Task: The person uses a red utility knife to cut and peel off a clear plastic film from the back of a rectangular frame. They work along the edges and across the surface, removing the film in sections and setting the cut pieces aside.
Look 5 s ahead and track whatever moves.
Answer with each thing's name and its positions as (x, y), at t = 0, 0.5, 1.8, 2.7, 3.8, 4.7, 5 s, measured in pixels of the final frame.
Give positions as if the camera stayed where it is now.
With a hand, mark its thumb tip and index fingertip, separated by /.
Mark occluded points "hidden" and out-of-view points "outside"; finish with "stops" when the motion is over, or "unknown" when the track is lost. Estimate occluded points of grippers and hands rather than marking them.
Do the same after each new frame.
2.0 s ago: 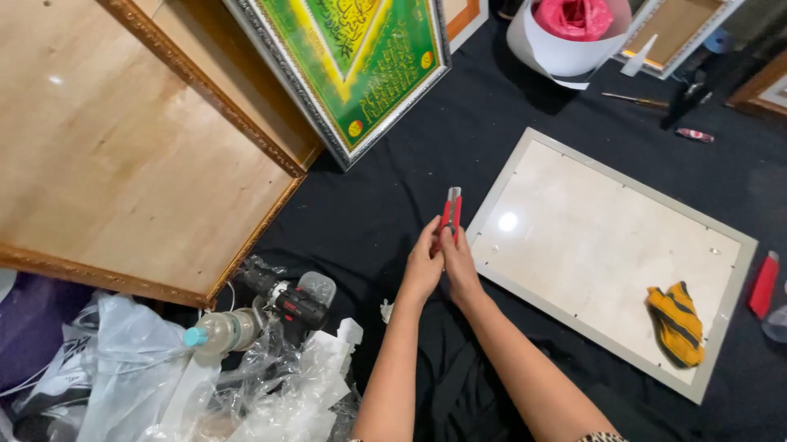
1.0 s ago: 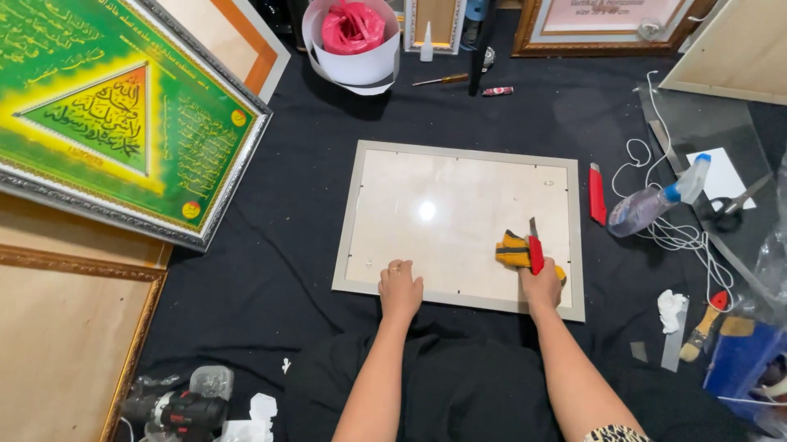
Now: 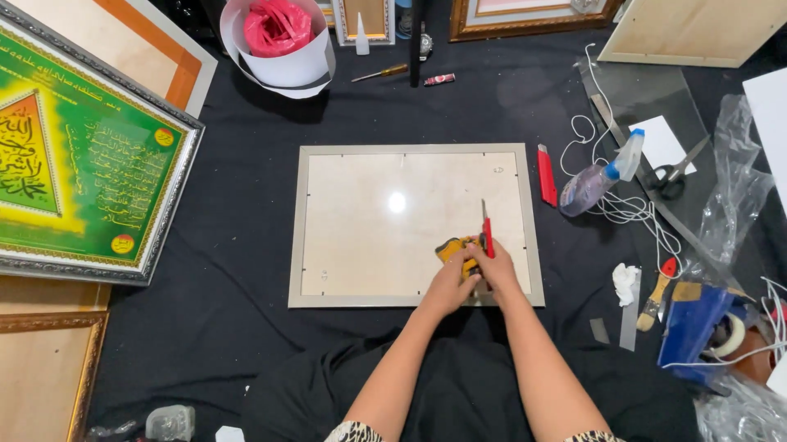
red utility knife: (487, 235) (548, 221) (498, 183) (496, 176) (498, 180) (499, 191) (500, 194)
yellow and black striped cloth: (460, 255) (607, 252) (597, 250) stops
light grey rectangular picture frame: (413, 223) (413, 222) (393, 225) (392, 224) hidden (391, 225) (391, 226)
left hand: (481, 275)/(475, 255) (388, 261)/(365, 244) (416, 255)/(398, 233) (415, 255)/(399, 231) unknown
right hand: (465, 242)/(472, 237) (555, 236)/(557, 232) (495, 190)/(501, 183) (493, 184)/(500, 176) (495, 191)/(502, 184) (497, 203)/(504, 196) (497, 205)/(504, 198)

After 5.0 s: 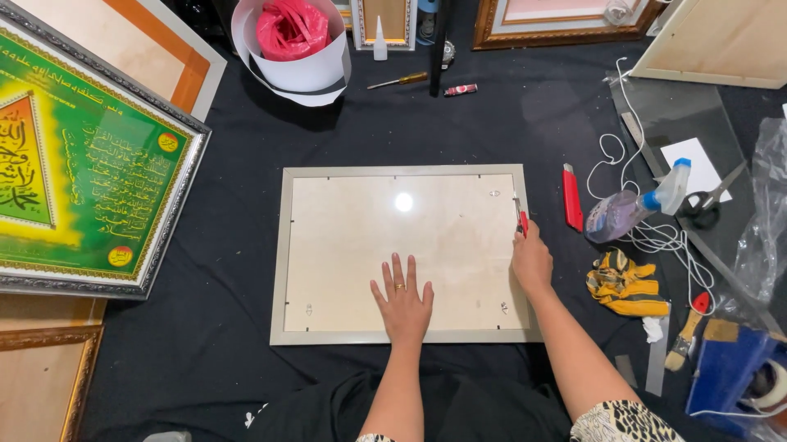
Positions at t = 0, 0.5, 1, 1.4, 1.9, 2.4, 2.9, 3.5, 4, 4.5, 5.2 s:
red utility knife: (523, 221) (523, 224) (523, 226) (525, 241) (526, 230) (525, 236) (531, 259) (531, 274) (531, 273) (532, 272) (529, 221)
light grey rectangular picture frame: (406, 252) (405, 252) (406, 252) (403, 255) (406, 253) (405, 252) (404, 254) (406, 257) (404, 249) (406, 237) (409, 233)
left hand: (430, 284)/(412, 258) (430, 284)/(412, 258) (429, 284)/(412, 258) (431, 285)/(412, 259) (431, 285)/(413, 259) (431, 285)/(412, 259) (430, 286)/(412, 262) (466, 351)/(432, 288) (458, 342)/(434, 284) (459, 329)/(434, 272) (465, 325)/(435, 269)
right hand: (520, 233)/(526, 225) (519, 236)/(526, 227) (520, 238)/(528, 229) (524, 253)/(532, 245) (523, 239)/(530, 229) (521, 244)/(528, 235) (530, 270)/(536, 262) (532, 287)/(538, 278) (532, 285)/(538, 277) (532, 284)/(540, 279) (526, 229)/(532, 219)

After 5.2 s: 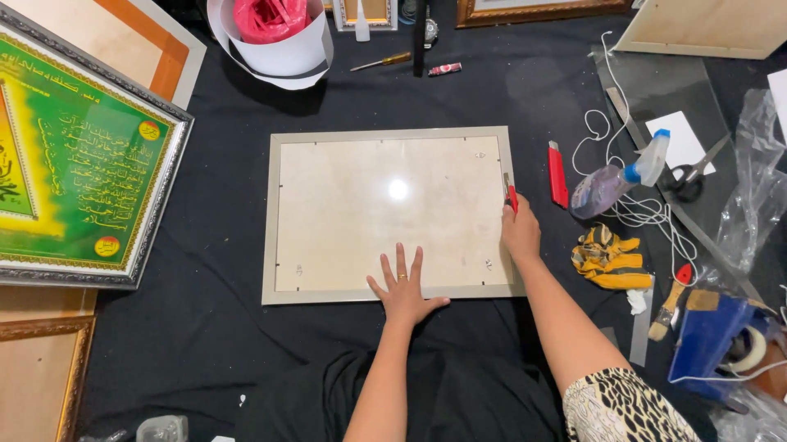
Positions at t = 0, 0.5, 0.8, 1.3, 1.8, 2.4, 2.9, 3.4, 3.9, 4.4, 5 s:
red utility knife: (512, 198) (509, 191) (512, 210) (515, 237) (520, 254) (518, 253) (518, 254) (517, 256) (519, 263) (521, 274) (523, 282)
right hand: (508, 205)/(515, 196) (506, 200)/(514, 193) (510, 219)/(516, 212) (514, 249)/(522, 241) (519, 265)/(527, 258) (516, 265)/(523, 255) (517, 265)/(524, 258) (517, 267)/(524, 262) (518, 274)/(527, 269) (522, 284)/(531, 280) (527, 291)/(535, 289)

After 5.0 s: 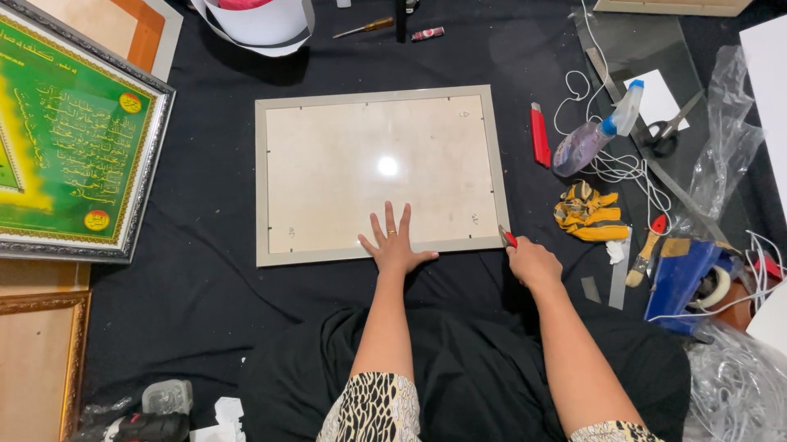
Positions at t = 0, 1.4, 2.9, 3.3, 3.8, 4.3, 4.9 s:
red utility knife: (509, 239) (467, 219) (292, 250) (290, 250) (295, 251) (299, 249) (308, 250)
left hand: (436, 254)/(407, 205) (378, 238)/(370, 229) (225, 254)/(252, 249) (223, 253)/(251, 248) (223, 249)/(249, 248) (228, 247)/(250, 250) (242, 234)/(246, 235)
right hand: (514, 247)/(521, 246) (464, 225)/(463, 218) (301, 258)/(289, 245) (299, 259)/(287, 247) (305, 258)/(293, 245) (309, 258)/(298, 245) (317, 259)/(309, 245)

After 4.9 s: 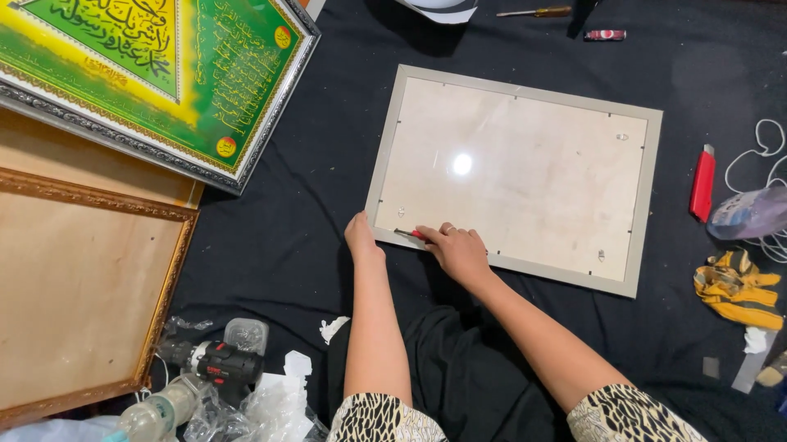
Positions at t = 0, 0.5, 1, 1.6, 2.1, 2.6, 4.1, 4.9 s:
red utility knife: (419, 235) (420, 235) (426, 235) (441, 238) (456, 242) (468, 245) (526, 259) (525, 260)
left hand: (368, 202)/(364, 203) (369, 206)/(362, 209) (369, 211)/(361, 212) (410, 224)/(363, 212) (414, 231)/(362, 211) (424, 231)/(364, 212) (436, 227)/(386, 201) (499, 242)/(473, 209)
right hand: (427, 247)/(421, 230) (430, 247)/(422, 230) (435, 245)/(428, 231) (452, 249)/(445, 234) (467, 252)/(459, 238) (479, 257)/(471, 241) (538, 273)/(528, 256) (538, 271)/(527, 255)

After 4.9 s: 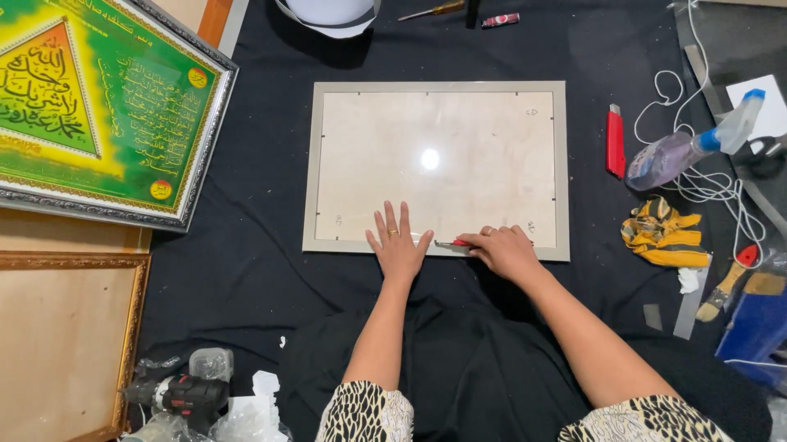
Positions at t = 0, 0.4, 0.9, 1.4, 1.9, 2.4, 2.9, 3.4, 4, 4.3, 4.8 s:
red utility knife: (460, 243) (464, 243) (474, 243) (493, 242) (517, 243) (537, 244) (548, 242) (549, 245) (551, 245) (564, 245) (573, 244)
left hand: (431, 232)/(403, 204) (431, 231)/(403, 204) (431, 231)/(403, 204) (431, 231)/(403, 204) (432, 230)/(403, 204) (431, 230)/(403, 204) (450, 237)/(439, 207) (512, 263)/(522, 230) stops
right hand: (472, 252)/(461, 239) (475, 252)/(464, 240) (485, 250)/(474, 239) (504, 250)/(493, 238) (527, 251)/(517, 239) (548, 252)/(537, 239) (560, 251)/(547, 236) (562, 253)/(548, 240) (563, 253)/(550, 240) (575, 252)/(562, 239) (584, 254)/(571, 241)

